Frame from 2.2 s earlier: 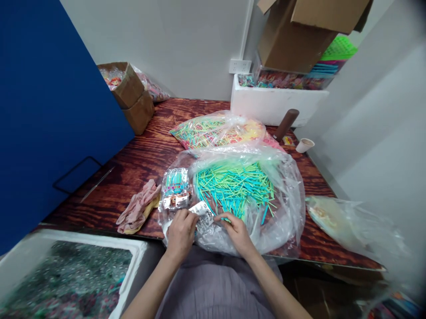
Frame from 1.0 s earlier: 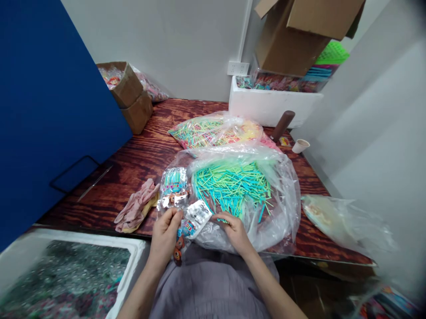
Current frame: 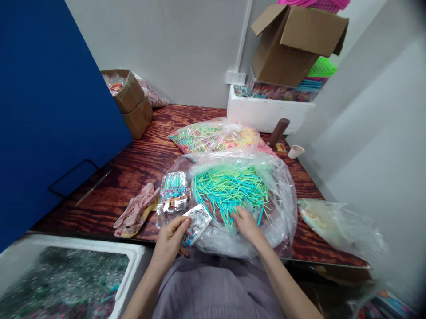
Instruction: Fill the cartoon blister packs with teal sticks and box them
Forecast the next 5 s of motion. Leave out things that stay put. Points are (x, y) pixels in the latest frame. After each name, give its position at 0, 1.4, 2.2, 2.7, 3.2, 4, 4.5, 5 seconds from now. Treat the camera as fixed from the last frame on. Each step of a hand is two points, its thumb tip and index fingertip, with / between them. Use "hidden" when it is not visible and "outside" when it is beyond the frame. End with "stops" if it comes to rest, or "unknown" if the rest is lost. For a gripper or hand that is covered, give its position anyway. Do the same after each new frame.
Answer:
cartoon blister pack: (185, 239) (195, 234) (183, 239) (186, 241) (186, 241) (187, 243) (190, 247) (193, 245)
bunch of teal and green sticks: (236, 218) (232, 223) (220, 206) (221, 210) (218, 208) (227, 213) (222, 209) (221, 213)
left hand: (191, 221)/(193, 222) (204, 218)/(206, 221) (187, 219)/(188, 217) (190, 221)/(190, 220) (190, 222)/(191, 220) (191, 222)/(192, 222) (194, 226)/(195, 227) (197, 224)/(197, 226)
right hand: (232, 212)/(233, 218) (226, 214)/(223, 213) (216, 208)/(216, 210) (220, 211)/(218, 212) (216, 207)/(215, 208) (221, 202)/(223, 203) (218, 204)/(217, 204) (216, 214)/(213, 216)

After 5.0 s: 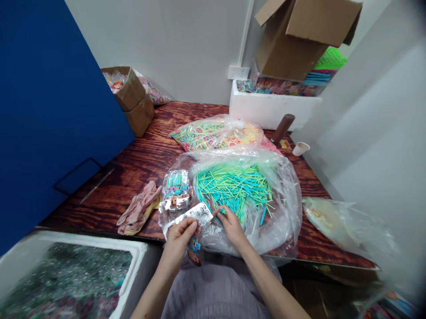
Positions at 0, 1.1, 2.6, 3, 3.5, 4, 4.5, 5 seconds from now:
cartoon blister pack: (194, 244) (192, 245) (202, 244) (204, 245) (206, 240) (209, 241) (206, 248) (178, 186)
bunch of teal and green sticks: (222, 212) (224, 218) (222, 200) (222, 205) (213, 222) (212, 230) (209, 240) (178, 179)
left hand: (198, 223)/(199, 225) (196, 225)/(197, 226) (207, 225)/(210, 228) (206, 226)/(209, 228) (206, 226)/(210, 222) (207, 224)/(210, 221) (210, 229)/(212, 225) (178, 172)/(176, 175)
right hand: (217, 213)/(214, 215) (220, 219)/(212, 217) (225, 192)/(223, 193) (223, 199)/(222, 198) (211, 215)/(210, 202) (223, 212)/(221, 210) (209, 225)/(205, 231) (247, 199)/(248, 193)

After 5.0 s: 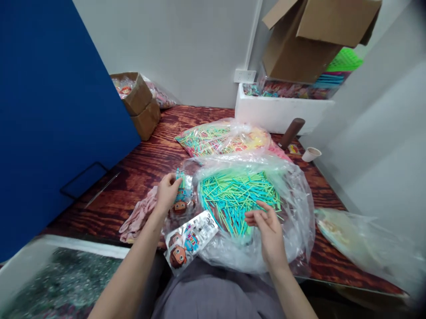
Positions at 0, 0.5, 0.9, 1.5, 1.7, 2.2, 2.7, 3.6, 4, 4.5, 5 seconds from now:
bunch of green sticks: hidden hidden hidden hidden hidden hidden (236, 179) (235, 236) (229, 221) (232, 229) (233, 232)
left hand: (182, 179)/(180, 181) (177, 185)/(173, 178) (213, 239)/(219, 233) (198, 242)/(201, 227) (198, 242)/(202, 228) (201, 243)/(203, 229) (204, 244)/(204, 228) (232, 208)/(236, 206) (232, 229)/(231, 207) (201, 233)/(197, 218) (193, 231)/(196, 226)
right hand: (255, 210)/(256, 203) (246, 228)/(244, 232) (236, 227)/(243, 229) (233, 208)/(232, 212) (232, 187)/(230, 188) (224, 178)/(223, 179) (235, 179)/(234, 181) (219, 225)/(225, 229) (224, 223)/(220, 223) (227, 230)/(222, 232) (228, 232)/(223, 233)

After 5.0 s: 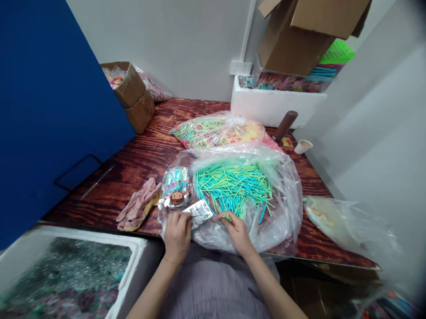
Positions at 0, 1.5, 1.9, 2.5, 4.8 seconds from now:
cartoon blister pack: (190, 218) (185, 233) (191, 242) (195, 245) (201, 250)
left hand: (189, 218)/(191, 214) (192, 218)/(188, 227) (195, 220)/(196, 223) (198, 223)/(203, 221) (206, 229)/(206, 227)

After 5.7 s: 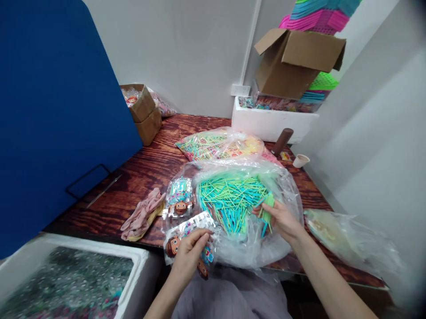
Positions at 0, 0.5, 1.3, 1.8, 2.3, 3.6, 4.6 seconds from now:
cartoon blister pack: (180, 197) (180, 197) (180, 197) (180, 197) (180, 197) (180, 197) (177, 205)
cartoon blister pack: (206, 255) (206, 255) (225, 228) (229, 240) (222, 240) (210, 223) (214, 217)
bunch of green sticks: (268, 208) (249, 196) (247, 201) (255, 192) (232, 218) (200, 206) (201, 203)
left hand: (209, 235)/(212, 235) (209, 235)/(214, 235) (233, 212)/(236, 217) (234, 220)/(237, 221) (224, 221)/(226, 218) (180, 181)/(181, 174) (186, 184)/(187, 186)
right hand: (260, 204)/(260, 205) (249, 199)/(249, 202) (241, 202)/(247, 209) (255, 184)/(253, 186) (236, 206)/(234, 193) (194, 196)/(195, 195) (193, 191)/(188, 188)

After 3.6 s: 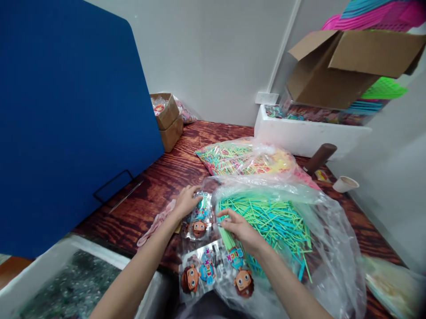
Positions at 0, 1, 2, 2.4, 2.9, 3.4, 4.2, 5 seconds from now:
cartoon blister pack: (200, 215) (201, 234) (200, 214) (203, 211) (199, 213) stops
cartoon blister pack: (237, 261) (246, 260) (206, 213) stops
bunch of green sticks: (226, 237) (231, 240) (205, 202) (205, 203) (202, 203) stops
bunch of green sticks: hidden hidden hidden hidden hidden (249, 200) (254, 221) (253, 253)
left hand: (201, 197)/(202, 189) (211, 208)/(212, 210) (199, 199)/(200, 191) (206, 215)/(205, 202) (225, 260)/(230, 252) (220, 266)/(224, 257) (254, 217)/(246, 196) (257, 275)/(257, 244)
right hand: (219, 223)/(219, 219) (219, 220)/(214, 214) (211, 193)/(208, 189) (238, 219)/(231, 220) (244, 206)/(242, 206) (252, 205)/(249, 203) (255, 222)/(255, 229) (245, 254)/(240, 251)

